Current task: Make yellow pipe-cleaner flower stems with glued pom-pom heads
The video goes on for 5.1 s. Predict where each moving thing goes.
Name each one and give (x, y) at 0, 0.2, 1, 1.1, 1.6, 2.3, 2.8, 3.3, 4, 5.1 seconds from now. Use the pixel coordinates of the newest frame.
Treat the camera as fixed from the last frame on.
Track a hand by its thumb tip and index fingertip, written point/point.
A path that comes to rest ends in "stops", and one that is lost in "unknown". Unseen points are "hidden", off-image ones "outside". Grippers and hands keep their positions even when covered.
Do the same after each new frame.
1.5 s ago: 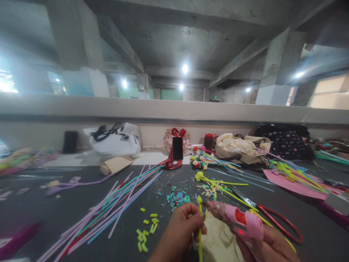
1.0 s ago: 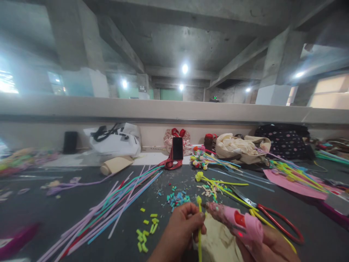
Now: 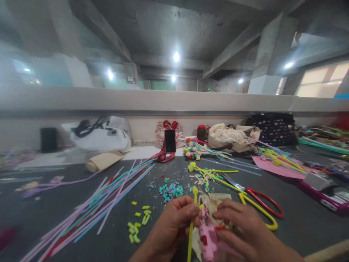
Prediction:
yellow pipe-cleaner flower stem: (191, 226) (196, 228) (193, 233) (192, 233) (196, 241) (195, 243) (186, 231) (193, 235) (193, 233) (197, 219)
pink hot glue gun: (210, 237) (220, 240) stops
short yellow pipe-cleaner piece: (201, 207) (206, 213) (216, 212) (216, 212) (216, 221) (214, 225) hidden hidden hidden hidden
left hand: (201, 207)/(194, 214) (206, 212)/(200, 222) (208, 222)/(200, 232) (208, 224)/(202, 233) (206, 232)/(207, 243) (206, 234)/(206, 244) (202, 214)/(202, 230) (206, 224)/(205, 248) (206, 215)/(204, 237) (198, 207)/(198, 209)
right hand: (220, 234)/(213, 228) (215, 217)/(212, 218) (221, 211)/(220, 218) (221, 211)/(220, 217) (220, 220)/(219, 226) (219, 221)/(217, 228) (228, 206)/(218, 194) (216, 239)/(208, 218) (219, 230)/(207, 199) (188, 226)/(196, 241)

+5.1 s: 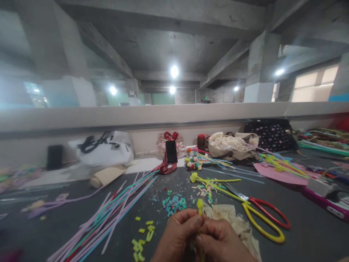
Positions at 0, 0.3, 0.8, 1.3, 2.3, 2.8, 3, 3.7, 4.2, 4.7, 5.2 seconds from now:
yellow pipe-cleaner flower stem: (201, 231) (195, 235) (123, 251) outside outside (118, 261) (119, 261) (122, 257) (128, 251) (171, 240) (188, 237)
short yellow pipe-cleaner piece: hidden hidden hidden hidden hidden hidden hidden hidden (157, 214) (183, 215) (194, 221)
left hand: (201, 218)/(202, 221) (197, 213)/(197, 220) (145, 190)/(145, 191) (149, 193)/(147, 196) (137, 189)/(138, 194) (140, 190)/(140, 195) (140, 190)/(141, 196) (143, 190)/(144, 196) (150, 195)/(149, 201) (178, 214)/(176, 222) (194, 216)/(190, 223)
right hand: (192, 238)/(201, 254) (199, 232)/(204, 251) (209, 236)/(218, 250) (199, 256)/(206, 260) (173, 221)/(171, 224) (163, 222)/(161, 227) (166, 216)/(163, 221) (164, 221)/(161, 226) (156, 220)/(158, 217) (185, 219)/(189, 224) (198, 222)/(199, 229)

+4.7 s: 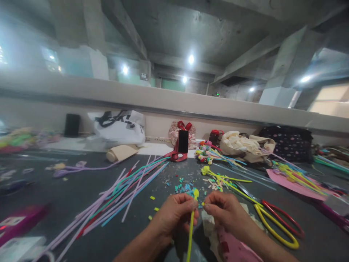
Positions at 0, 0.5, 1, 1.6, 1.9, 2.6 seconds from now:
yellow pipe-cleaner flower stem: (191, 224) (209, 225) (216, 224) (205, 232) (210, 238) (209, 231)
pink hot glue gun: (232, 246) (232, 246) (232, 246) (232, 246) (231, 243) (266, 188)
short yellow pipe-cleaner piece: (203, 204) (212, 211) (222, 204) (214, 207) (214, 208) (216, 213)
left hand: (199, 202)/(195, 208) (217, 207)/(209, 213) (222, 202)/(220, 214) (216, 205)/(211, 214) (218, 212)/(214, 218) (218, 208)/(212, 216)
right hand: (205, 208)/(208, 213) (216, 213)/(217, 220) (224, 205)/(225, 212) (248, 244)/(246, 237) (252, 261)/(250, 252) (276, 192)/(267, 200)

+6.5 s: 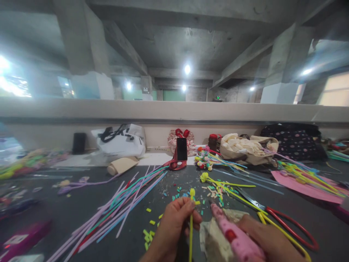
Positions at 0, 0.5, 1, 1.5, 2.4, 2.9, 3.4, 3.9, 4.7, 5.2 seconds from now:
yellow pipe-cleaner flower stem: (191, 226) (206, 241) (203, 237) (209, 242) (207, 233) (208, 235) (208, 236) (210, 238) (210, 239) (210, 246)
pink hot glue gun: (236, 237) (235, 261) stops
short yellow pipe-cleaner piece: (197, 202) (215, 226) (220, 224) (217, 229) (213, 221) (216, 217) (214, 225) (215, 223) (216, 225) (229, 224)
left hand: (196, 201)/(196, 215) (214, 217)/(213, 241) (211, 215)/(211, 235) (219, 222)/(215, 233) (211, 216)/(212, 232) (213, 217)/(209, 224) (216, 220)/(210, 225) (217, 222)/(212, 230) (218, 222)/(215, 237) (220, 231)/(220, 253)
right hand: outside/(234, 248) (231, 236)/(228, 241) (222, 226)/(222, 234) (218, 231)/(220, 234) (214, 227)/(217, 229) (217, 217)/(217, 220) (218, 234)/(216, 232) (216, 227)/(221, 235) (222, 227)/(221, 235) (233, 220)/(233, 230)

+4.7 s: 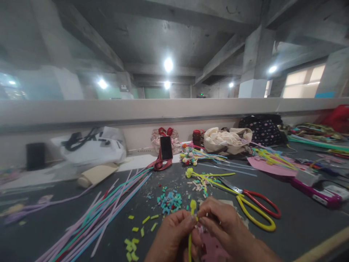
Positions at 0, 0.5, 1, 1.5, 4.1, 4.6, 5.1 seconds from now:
yellow pipe-cleaner flower stem: (190, 233) (191, 240) (193, 243) (193, 245) (200, 236) (194, 234) (189, 233)
short yellow pipe-cleaner piece: (197, 218) (208, 214) (207, 223) (207, 225) hidden hidden hidden
left hand: (198, 215)/(196, 230) (200, 223)/(201, 243) (204, 228)/(204, 248) (206, 229)/(205, 249) unknown
right hand: (203, 219)/(202, 226) (212, 210)/(212, 219) (210, 221)/(212, 229) (211, 222)/(214, 233) (207, 227)/(200, 203) (210, 211)/(204, 198) (215, 199)/(221, 216)

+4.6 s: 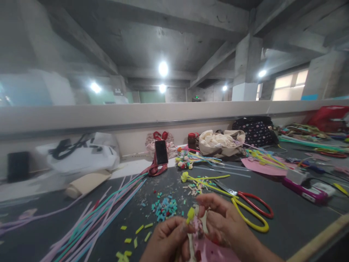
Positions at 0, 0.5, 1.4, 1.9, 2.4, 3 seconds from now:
yellow pipe-cleaner flower stem: (189, 241) (183, 240) (186, 245) (179, 244) outside outside
right hand: (204, 216)/(198, 203) (208, 203)/(215, 220) (206, 236)/(193, 223) (211, 205)/(207, 203) (204, 221)/(214, 236) (224, 259)/(222, 250)

